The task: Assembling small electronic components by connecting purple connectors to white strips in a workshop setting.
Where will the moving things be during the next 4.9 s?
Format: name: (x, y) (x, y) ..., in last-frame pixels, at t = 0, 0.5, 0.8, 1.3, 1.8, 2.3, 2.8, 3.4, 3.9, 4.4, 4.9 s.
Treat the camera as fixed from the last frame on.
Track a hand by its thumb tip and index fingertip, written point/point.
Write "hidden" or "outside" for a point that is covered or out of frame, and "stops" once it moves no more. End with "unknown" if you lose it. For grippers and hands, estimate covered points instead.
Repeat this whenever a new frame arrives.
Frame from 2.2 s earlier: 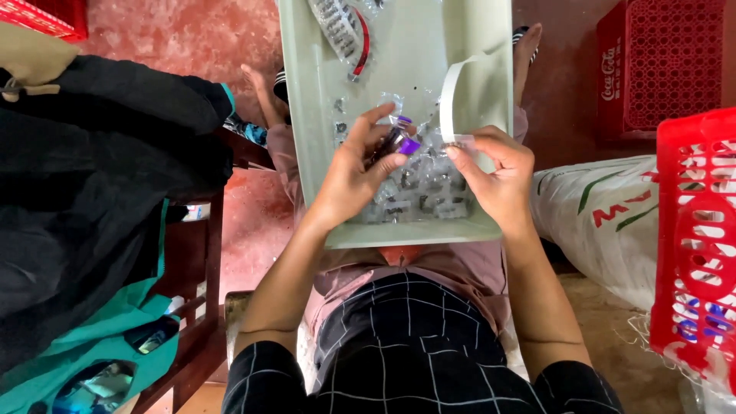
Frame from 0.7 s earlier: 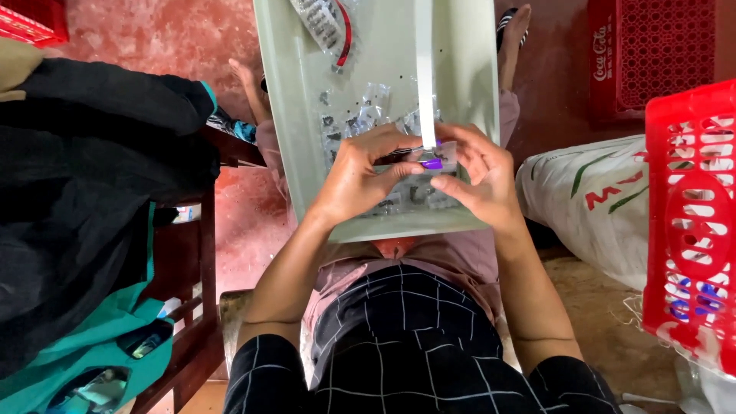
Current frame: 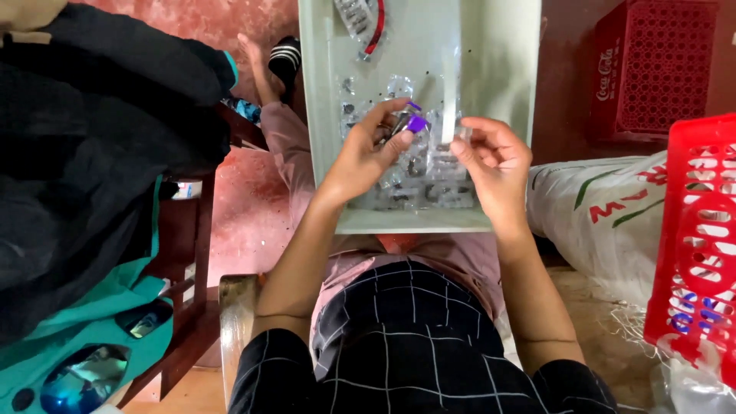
small purple stapler: (406, 123) (350, 146) (380, 153) (379, 159) (365, 157) (335, 166) (332, 165) (369, 172) (397, 154) (432, 145) (434, 142)
white cardboard strip: (451, 86) (354, 93) (382, 83) (382, 101) (349, 100) (323, 116) (318, 107) (390, 108) (415, 61) (457, 89) (449, 63)
small clear packet of dark bits: (451, 135) (393, 161) hidden hidden hidden hidden hidden hidden hidden hidden hidden
small clear packet of dark bits: hidden hidden hidden hidden hidden hidden (409, 130) (427, 149) (461, 137) (477, 164) (484, 164)
left hand: (414, 138)/(407, 106) (387, 138)/(373, 155) (412, 148)/(401, 153) (409, 153)/(399, 157) (385, 140)/(375, 155) (358, 149)/(356, 156) (353, 150)/(352, 149) (415, 169)/(395, 170) (442, 144)/(421, 153) (486, 150)/(460, 155) (473, 144)/(449, 154)
right hand: (449, 145)/(464, 121) (541, 285)/(535, 291) (629, 413)/(576, 377) (650, 297)/(628, 277) (589, 237)/(568, 242) (405, 169)/(407, 182) (415, 122)/(400, 121) (421, 146)/(435, 142) (491, 133)/(489, 123) (486, 157)/(490, 147) (468, 190)/(480, 165)

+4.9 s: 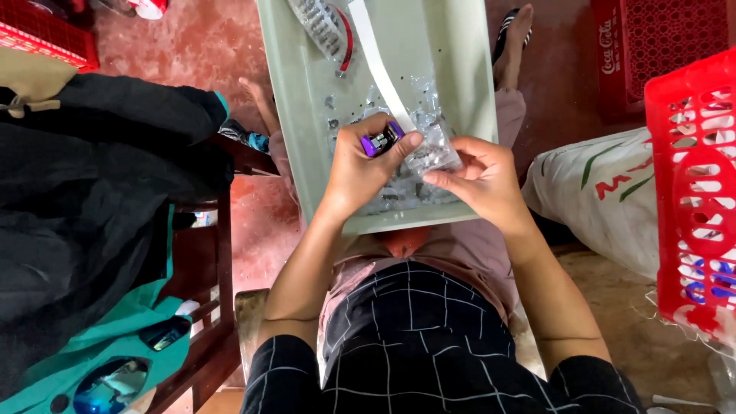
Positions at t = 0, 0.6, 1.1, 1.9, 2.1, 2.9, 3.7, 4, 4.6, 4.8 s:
small purple stapler: (382, 139) (381, 153) (376, 152) (370, 151) (366, 150) (343, 152) (368, 163) (382, 147) (405, 162) (408, 164)
white cardboard strip: (378, 67) (380, 76) (408, 112) (377, 75) (382, 91) (382, 120) (421, 110) (436, 114) (435, 92) (426, 116)
small clear packet of dark bits: (432, 152) (439, 150) (436, 150) (417, 150) (411, 150) (403, 153) (441, 151) (450, 147) (442, 159) (440, 159)
left hand: (417, 135)/(398, 148) (427, 145)/(416, 151) (422, 151)/(413, 144) (414, 146)/(404, 150) (407, 144)/(397, 148) (390, 159)/(374, 131) (375, 148)/(382, 137) (388, 159)/(390, 142) (418, 180)/(417, 145) (419, 182)/(420, 147)
right hand: (423, 179)/(432, 153) (425, 158)/(428, 150) (426, 155)/(429, 151) (408, 160)/(413, 154) (400, 157)/(404, 149) (391, 163)/(395, 154) (429, 159)/(433, 152) (447, 157)/(448, 153) (432, 168)/(436, 164) (432, 167)/(436, 166)

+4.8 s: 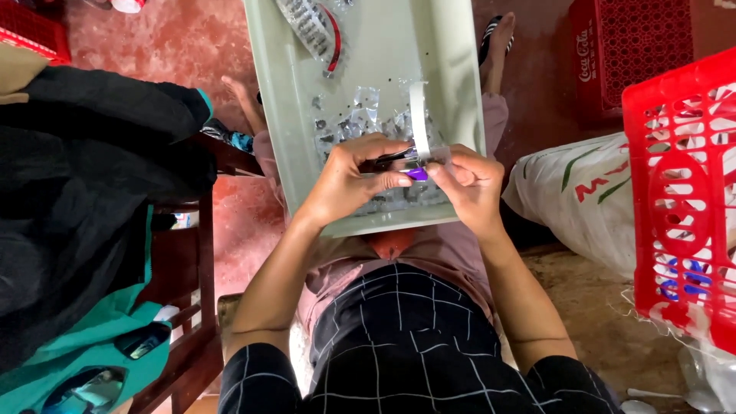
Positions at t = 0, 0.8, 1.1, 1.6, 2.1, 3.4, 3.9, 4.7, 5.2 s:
small purple stapler: (401, 162) (394, 160) (388, 156) (296, 137) (282, 158) (366, 179) (344, 169) (358, 156) (363, 163)
white cardboard strip: (419, 115) (398, 76) (396, 89) (286, 95) (274, 90) (363, 88) (340, 68) (370, 113) (359, 90)
small clear packet of dark bits: (432, 158) (414, 157) (407, 155) (349, 143) hidden hidden hidden hidden hidden
left hand: (412, 180)/(413, 146) (406, 171)/(403, 146) (399, 167)/(393, 142) (336, 134)/(323, 144) (312, 143)/(308, 150) (399, 171)/(388, 177) (378, 163)/(367, 170) (394, 154)/(378, 167) (394, 160)/(375, 167)
right hand: (424, 166)/(428, 165) (409, 171)/(419, 141) (403, 163)/(409, 143) (360, 166)/(366, 146) (369, 186)/(371, 188) (403, 156)/(401, 151) (439, 148)/(440, 140) (393, 185)/(399, 150) (396, 172)/(398, 165)

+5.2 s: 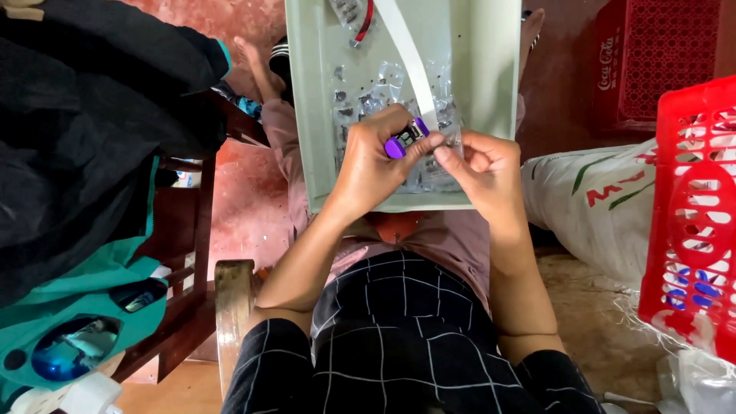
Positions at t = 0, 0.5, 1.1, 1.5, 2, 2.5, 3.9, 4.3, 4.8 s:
small purple stapler: (406, 138) (388, 131) (384, 126) (390, 135) (391, 145) (393, 143) (394, 127) (395, 126) (423, 137)
white cardboard strip: (412, 60) (434, 87) (396, 54) (403, 61) (426, 95) (424, 83) (440, 80) (441, 72) (459, 64)
small clear packet of dark bits: (444, 133) (442, 138) (436, 142) (440, 147) (452, 149) (454, 148) (465, 144) stops
left hand: (440, 138)/(417, 144) (435, 141)/(424, 128) (432, 129)/(412, 136) (441, 133)/(418, 142) (436, 131)/(431, 137) (437, 129)/(431, 135) (435, 135)/(414, 115) (436, 134)/(416, 116) (440, 161)/(440, 119)
right hand: (434, 153)/(437, 146) (429, 147)/(433, 143) (425, 167)/(434, 150) (427, 159)/(435, 152) (437, 143)/(438, 144) (437, 143)/(443, 151) (450, 147)/(456, 155) (452, 147)/(458, 155) (466, 148)/(472, 155)

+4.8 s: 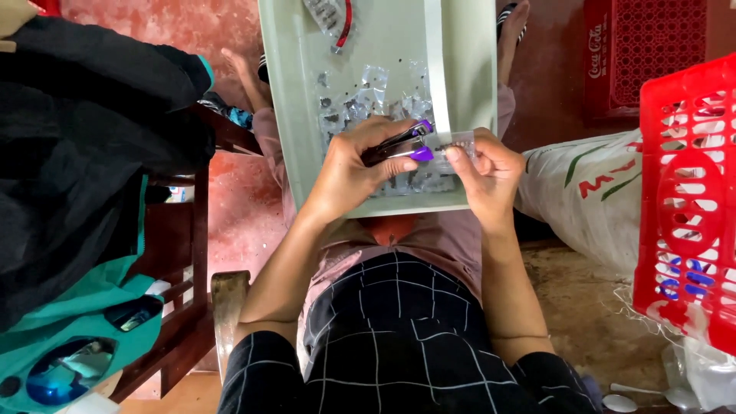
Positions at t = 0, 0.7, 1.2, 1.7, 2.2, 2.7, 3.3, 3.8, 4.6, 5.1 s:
small purple stapler: (403, 143) (404, 149) (379, 134) (253, 132) (248, 156) (326, 166) (378, 159) (382, 133) (372, 140) (368, 143)
white cardboard strip: (436, 67) (403, 70) (384, 74) (267, 89) (261, 91) (370, 71) (424, 63) (428, 36) (382, 63) (390, 69)
small clear packet of dark bits: (451, 146) (426, 147) (402, 136) (300, 132) hidden hidden hidden hidden hidden hidden
small clear packet of dark bits: hidden hidden hidden hidden (381, 136) (397, 161) (423, 160) (432, 143) (417, 147) (420, 142)
left hand: (421, 166)/(418, 124) (416, 163)/(415, 135) (392, 149)/(381, 115) (285, 118)/(285, 119) (286, 140)/(280, 143) (368, 163)/(361, 163) (415, 147)/(408, 149) (424, 126)/(414, 129) (413, 135)/(398, 146) (409, 136)/(398, 141)
right hand: (449, 150)/(455, 157) (413, 175)/(431, 122) (395, 147)/(408, 119) (372, 154)/(370, 146) (393, 124)/(391, 117) (391, 150)/(399, 140) (419, 146)/(424, 141) (449, 126)/(450, 120) (406, 171)/(415, 142) (415, 151)/(417, 144)

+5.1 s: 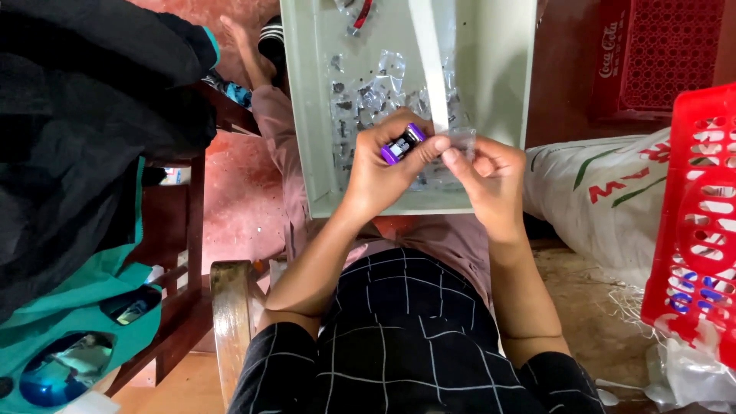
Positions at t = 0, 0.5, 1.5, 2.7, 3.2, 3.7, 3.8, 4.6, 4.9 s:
small purple stapler: (403, 144) (385, 145) (402, 143) (429, 152) (420, 147) (320, 121) (294, 120) (288, 148) (340, 147)
white cardboard strip: (431, 63) (440, 71) (432, 64) (446, 68) (441, 70) (347, 72) (315, 75) (319, 84) (354, 84)
small clear packet of dark bits: (455, 145) (457, 147) (453, 145) (461, 151) (447, 145) (365, 131) (347, 128) hidden hidden
small clear packet of dark bits: hidden hidden hidden hidden hidden hidden hidden (405, 118) (385, 181)
left hand: (449, 139)/(435, 143) (432, 136)/(427, 139) (446, 142)/(434, 137) (449, 171)/(447, 131) (434, 164)/(430, 129) (361, 124)/(347, 132) (339, 119)/(335, 120) (321, 141)/(319, 145) (369, 144)/(364, 145)
right hand: (447, 152)/(448, 145) (448, 153)/(449, 150) (443, 155)/(444, 149) (451, 170)/(461, 130) (434, 161)/(452, 118) (406, 129)/(404, 119) (401, 135)/(399, 135) (419, 109)/(414, 104) (397, 175)/(392, 170)

